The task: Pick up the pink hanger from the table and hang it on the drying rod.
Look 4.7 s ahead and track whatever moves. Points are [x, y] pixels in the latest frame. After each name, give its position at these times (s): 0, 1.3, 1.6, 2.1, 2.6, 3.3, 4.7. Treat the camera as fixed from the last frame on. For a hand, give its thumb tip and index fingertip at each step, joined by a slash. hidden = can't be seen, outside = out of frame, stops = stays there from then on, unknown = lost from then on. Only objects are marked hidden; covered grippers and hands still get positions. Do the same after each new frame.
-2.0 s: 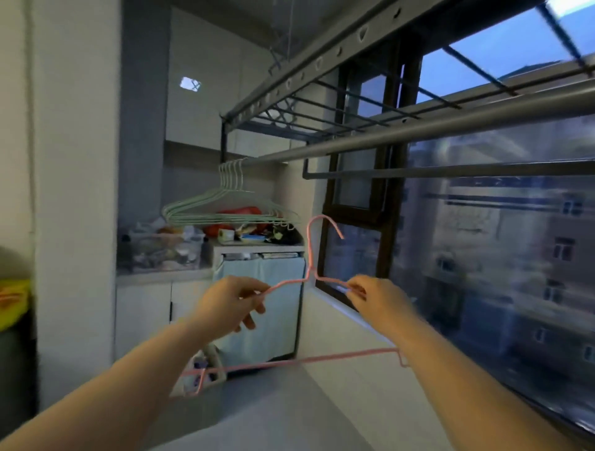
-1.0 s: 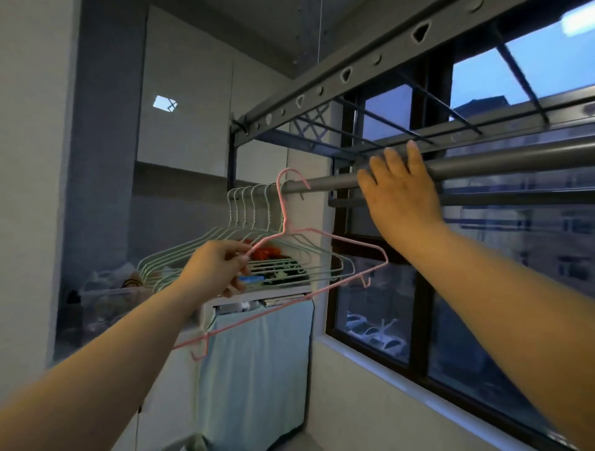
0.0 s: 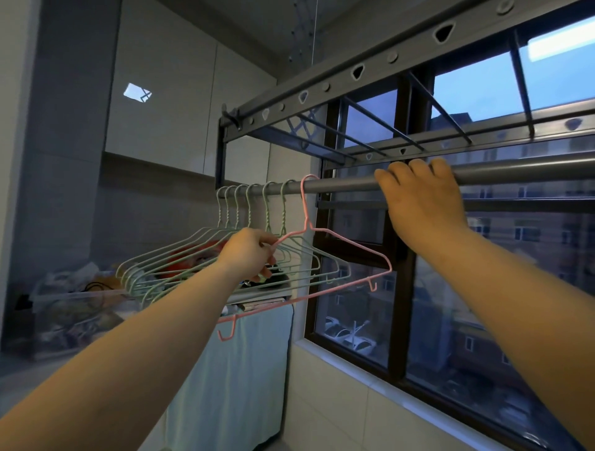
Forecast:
pink wire hanger: [305, 263] [394, 289] stops
left hand: [272, 243]/[280, 237] [394, 281]/[399, 276] outside unknown
right hand: [392, 192]/[380, 159] [513, 274]/[484, 226] unknown

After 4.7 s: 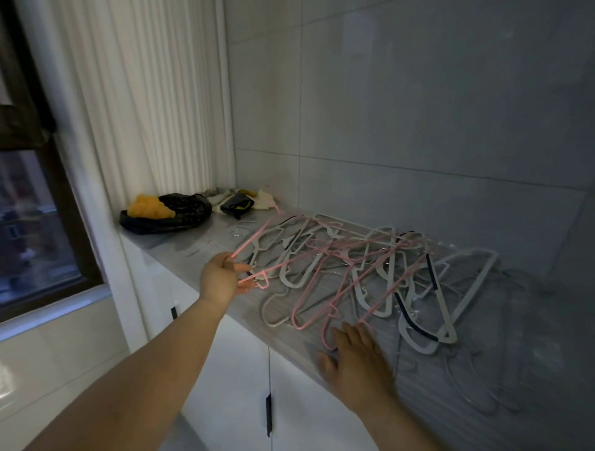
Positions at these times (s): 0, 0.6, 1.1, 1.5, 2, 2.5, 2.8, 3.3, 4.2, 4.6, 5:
pink wire hanger: [288, 240] [270, 264] [282, 251] [252, 249] outside hidden hidden hidden hidden hidden hidden
left hand: [229, 260]/[236, 256] [226, 295]/[229, 285] [252, 291]/[251, 281] [160, 287]/[173, 280] unknown
right hand: [319, 358]/[330, 372] [319, 362]/[331, 362] [320, 359]/[326, 333] [324, 408]/[334, 376] [113, 340]/[143, 254] unknown

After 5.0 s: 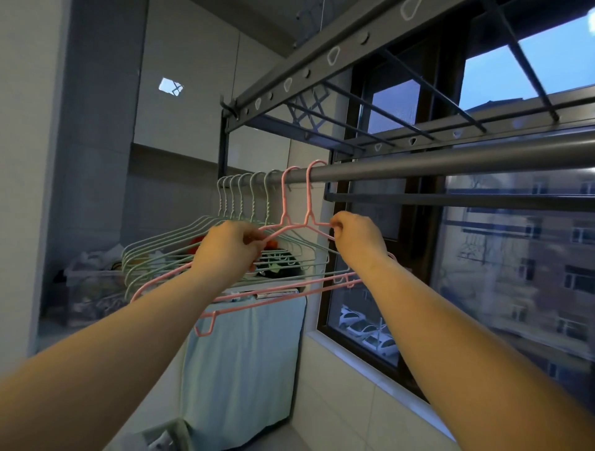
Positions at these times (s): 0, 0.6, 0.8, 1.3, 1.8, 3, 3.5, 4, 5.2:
pink wire hanger: [307, 256] [286, 263] [291, 264] stops
left hand: [264, 237]/[273, 239] [256, 250]/[254, 218] [301, 335]/[314, 322] unknown
right hand: [337, 223]/[329, 219] [365, 263]/[360, 258] [399, 311]/[392, 303] unknown

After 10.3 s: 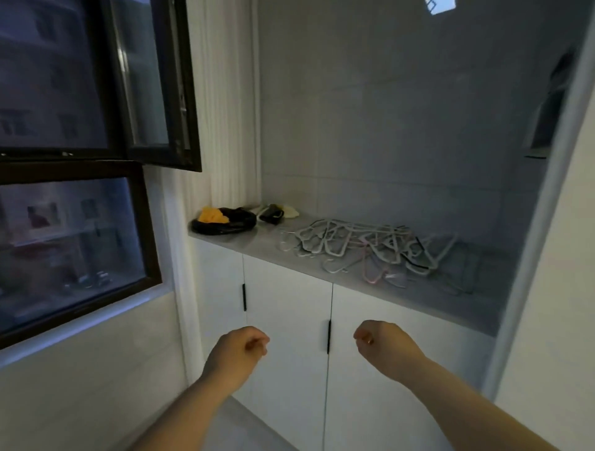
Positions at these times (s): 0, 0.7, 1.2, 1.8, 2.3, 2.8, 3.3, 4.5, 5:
pink wire hanger: [379, 256] [379, 256] [382, 253] [387, 240] [375, 227] [318, 231] [90, 339] hidden hidden
left hand: [262, 338]/[271, 341] [352, 276]/[351, 275] [362, 267]/[357, 269] [360, 255]/[360, 254] [341, 247]/[347, 245] [264, 254]/[274, 255] outside unknown
right hand: [360, 331]/[353, 331] [398, 285]/[404, 283] [395, 277]/[402, 266] [399, 272]/[402, 268] [396, 286]/[402, 280] [341, 234]/[346, 212] [118, 268]/[99, 272] unknown

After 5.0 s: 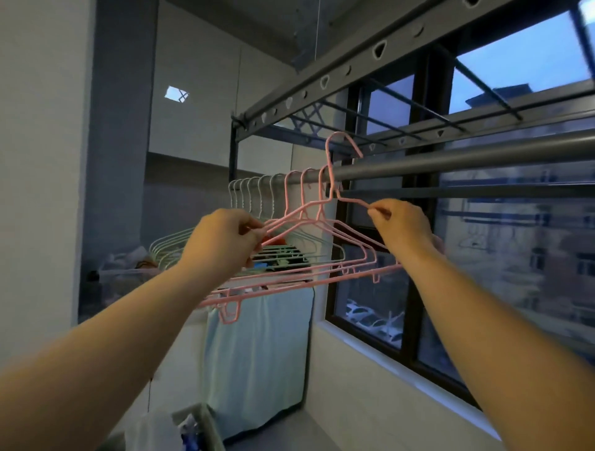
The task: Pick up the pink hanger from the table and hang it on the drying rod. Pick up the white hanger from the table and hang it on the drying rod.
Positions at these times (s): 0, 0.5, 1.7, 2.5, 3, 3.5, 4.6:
pink wire hanger: [330, 237] [350, 257] [373, 270] hidden hidden hidden hidden
left hand: [265, 226]/[267, 226] [291, 251]/[294, 246] outside unknown
right hand: [371, 206]/[369, 203] [389, 226]/[386, 223] outside unknown

